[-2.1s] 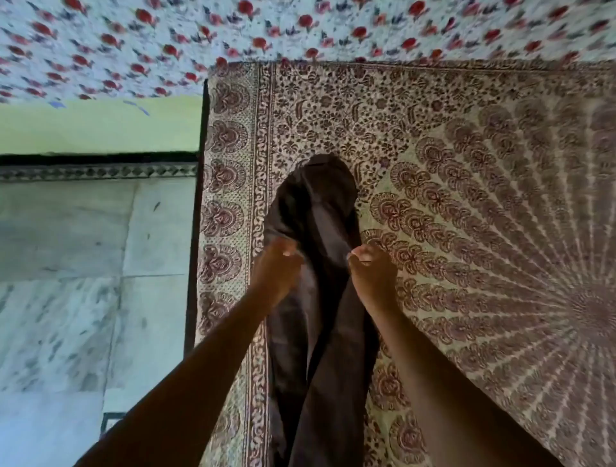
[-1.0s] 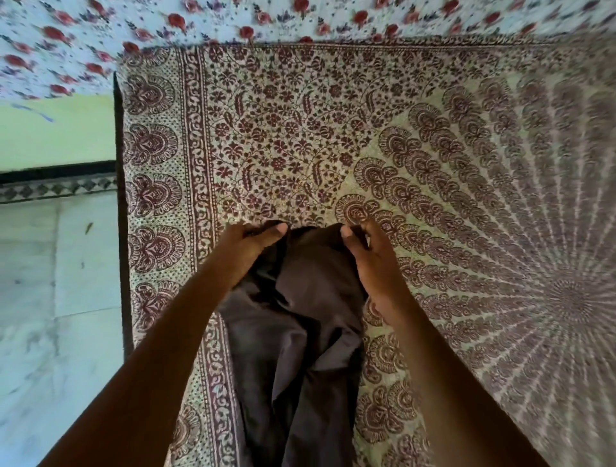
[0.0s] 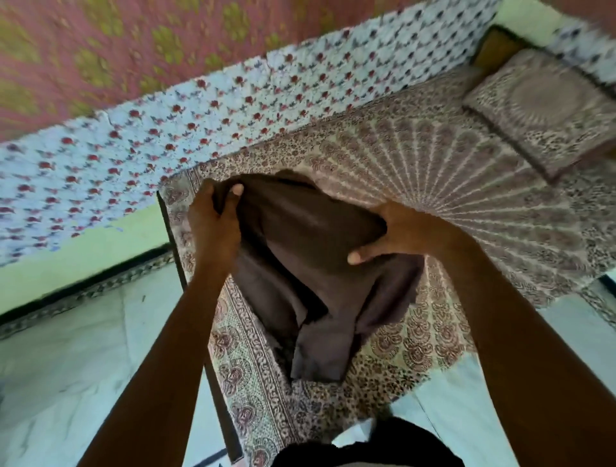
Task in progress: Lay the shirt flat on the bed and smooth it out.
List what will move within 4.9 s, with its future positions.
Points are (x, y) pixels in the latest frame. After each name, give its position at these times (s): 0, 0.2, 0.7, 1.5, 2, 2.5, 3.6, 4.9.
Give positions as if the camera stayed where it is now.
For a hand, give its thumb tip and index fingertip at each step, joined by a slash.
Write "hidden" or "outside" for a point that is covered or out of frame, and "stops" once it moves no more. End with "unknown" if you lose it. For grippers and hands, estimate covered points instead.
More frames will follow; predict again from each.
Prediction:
dark brown long-sleeved shirt: (322, 274) (387, 296) outside (608, 163) outside (563, 158) (390, 198) (407, 215)
left hand: (237, 185)/(229, 202) (268, 185)/(257, 202) (416, 142)/(382, 160) (454, 90)/(432, 94) (610, 90)/(604, 116) (433, 117)/(429, 116) (361, 189)/(349, 188) (402, 272)/(391, 273)
right hand: (347, 260)/(351, 234) (420, 255)/(435, 242) (594, 246)/(559, 199) outside outside (539, 84)/(534, 72) (384, 177)/(380, 170) (466, 254)/(470, 246)

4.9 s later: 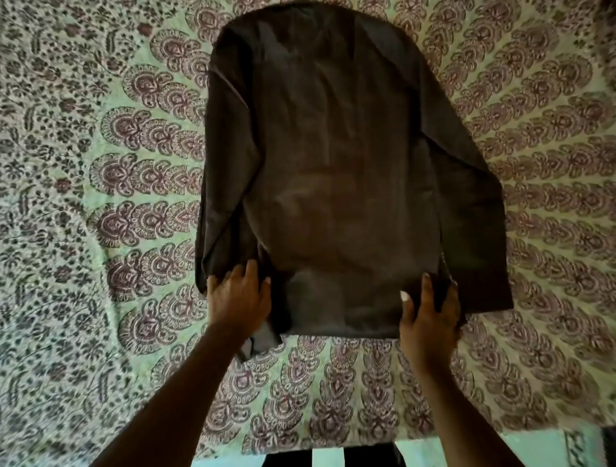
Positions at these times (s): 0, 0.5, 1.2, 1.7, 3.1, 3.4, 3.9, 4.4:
dark brown long-sleeved shirt: (342, 178) (336, 185) (336, 190) (334, 210) (337, 228) (340, 220) (337, 209) (333, 213)
left hand: (267, 280)/(254, 272) (247, 302)/(221, 280) (208, 302)/(217, 303) (279, 347)/(274, 333) (318, 370)/(317, 387) (302, 319)/(315, 325) (320, 335)/(321, 347) (327, 366)/(324, 362)
right hand: (405, 297)/(425, 282) (438, 316)/(454, 315) (459, 315)/(452, 319) (423, 336)/(423, 318) (386, 348)/(385, 348) (415, 294)/(392, 296) (358, 363)/(358, 340) (366, 354)/(361, 351)

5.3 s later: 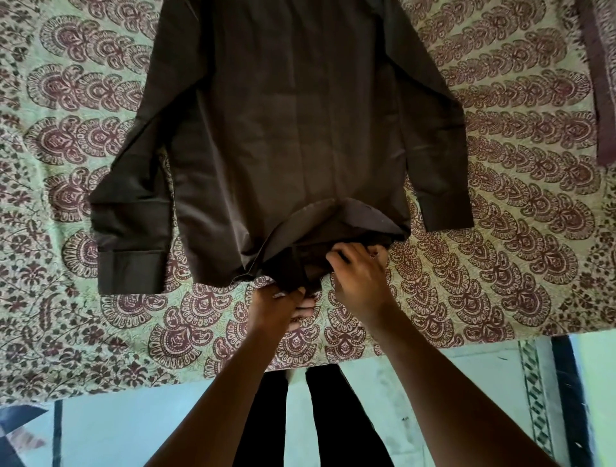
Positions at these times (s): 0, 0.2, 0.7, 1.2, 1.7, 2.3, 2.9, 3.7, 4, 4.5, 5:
dark brown long-sleeved shirt: (294, 120) (291, 127) (299, 133) (299, 133) (299, 133) (303, 144) (310, 150) (294, 137) (292, 137) (291, 128) (294, 137)
left hand: (304, 287)/(306, 290) (302, 287)/(304, 290) (264, 291)/(241, 273) (323, 300)/(326, 268) (320, 292)/(318, 277) (327, 294)/(321, 280) (303, 291)/(304, 283) (176, 296)/(179, 291) (191, 265)/(168, 265) (176, 274)/(167, 270) (283, 258)/(274, 216)
right hand: (344, 275)/(332, 263) (335, 278)/(330, 270) (371, 257)/(388, 236) (410, 235)/(413, 225) (437, 244)/(432, 230) (413, 245)/(414, 249) (417, 265)/(434, 234) (386, 252)/(394, 250) (410, 243)/(410, 243) (416, 252)/(417, 247) (299, 247)/(310, 214)

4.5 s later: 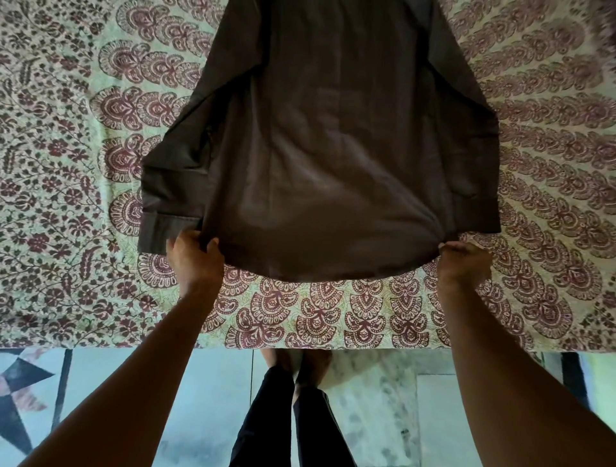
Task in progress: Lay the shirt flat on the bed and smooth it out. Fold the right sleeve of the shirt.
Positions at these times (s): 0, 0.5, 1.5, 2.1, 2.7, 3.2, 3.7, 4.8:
dark brown long-sleeved shirt: (337, 116) (337, 126) (339, 122) (362, 100) (397, 74) (381, 78) (510, 26) outside
left hand: (211, 242)/(203, 237) (313, 240)/(308, 199) (334, 198)/(328, 179) (424, 160)/(424, 135) (423, 160)/(426, 135) (444, 144)/(431, 127) (512, 105)/(500, 88) (537, 62)/(525, 41)
right hand: (441, 250)/(442, 246) (328, 231)/(342, 202) (392, 205)/(403, 193) (474, 177)/(496, 169) (510, 182)/(514, 158) (514, 159)/(532, 158) (605, 108)/(609, 110) outside

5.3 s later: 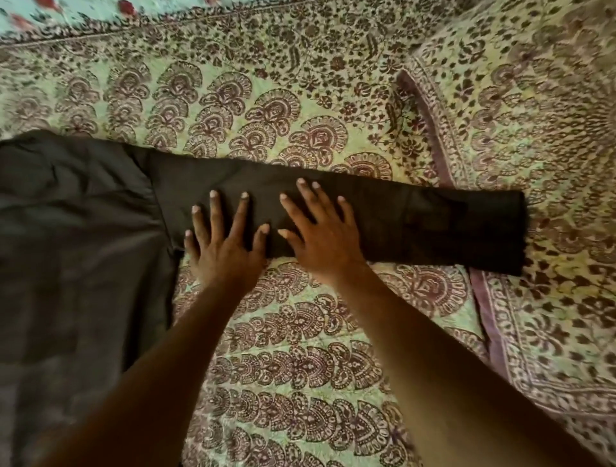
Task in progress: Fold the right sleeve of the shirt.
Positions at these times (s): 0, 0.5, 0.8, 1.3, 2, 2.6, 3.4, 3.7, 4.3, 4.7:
dark brown long-sleeved shirt: (67, 323) (67, 323) (67, 323) (67, 323) (67, 323) outside (12, 376) outside outside outside
left hand: (265, 227)/(243, 194) (344, 222)/(317, 178) (361, 225)/(332, 178) (321, 237)/(309, 193) (136, 280)/(140, 253) (143, 331)/(126, 280) (154, 400)/(154, 342) (122, 408)/(123, 359) outside/(142, 425) outside/(143, 462)
right hand: (284, 229)/(287, 196) (366, 234)/(369, 191) (381, 225)/(387, 190) (384, 232)/(390, 201) (242, 220)/(271, 194) (158, 301)/(179, 286) (167, 280)/(181, 275) (163, 358)/(178, 343) (156, 433)/(180, 423) outside

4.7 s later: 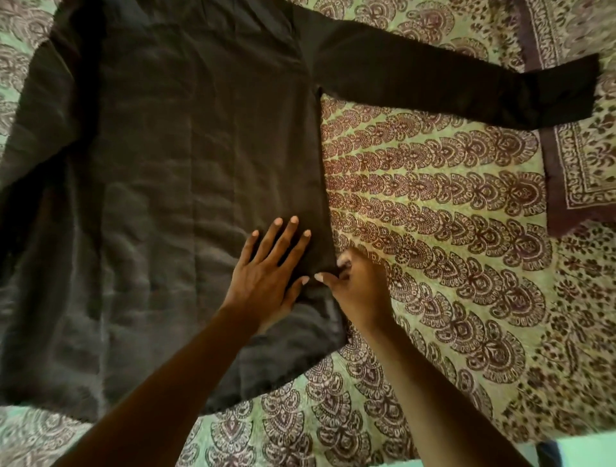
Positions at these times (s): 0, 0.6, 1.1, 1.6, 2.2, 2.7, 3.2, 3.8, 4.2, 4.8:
dark brown long-sleeved shirt: (188, 178) (183, 202) (184, 205) stops
left hand: (305, 275)/(301, 233) (308, 371)/(309, 321) (277, 383)/(286, 369) (270, 327)/(268, 298) (249, 391)/(242, 341) (221, 359)/(209, 309) (152, 329)/(144, 288) (42, 363)/(44, 319) (9, 340)/(16, 300) (43, 248)/(52, 214)
right hand: (316, 274)/(335, 272) (346, 355)/(356, 346) (283, 270)/(286, 240) (317, 332)/(318, 293) (268, 317)/(277, 273) (243, 291)/(258, 244) (204, 395)/(198, 356) (87, 441)/(70, 389) (72, 310)/(84, 264) (86, 257)/(123, 209)

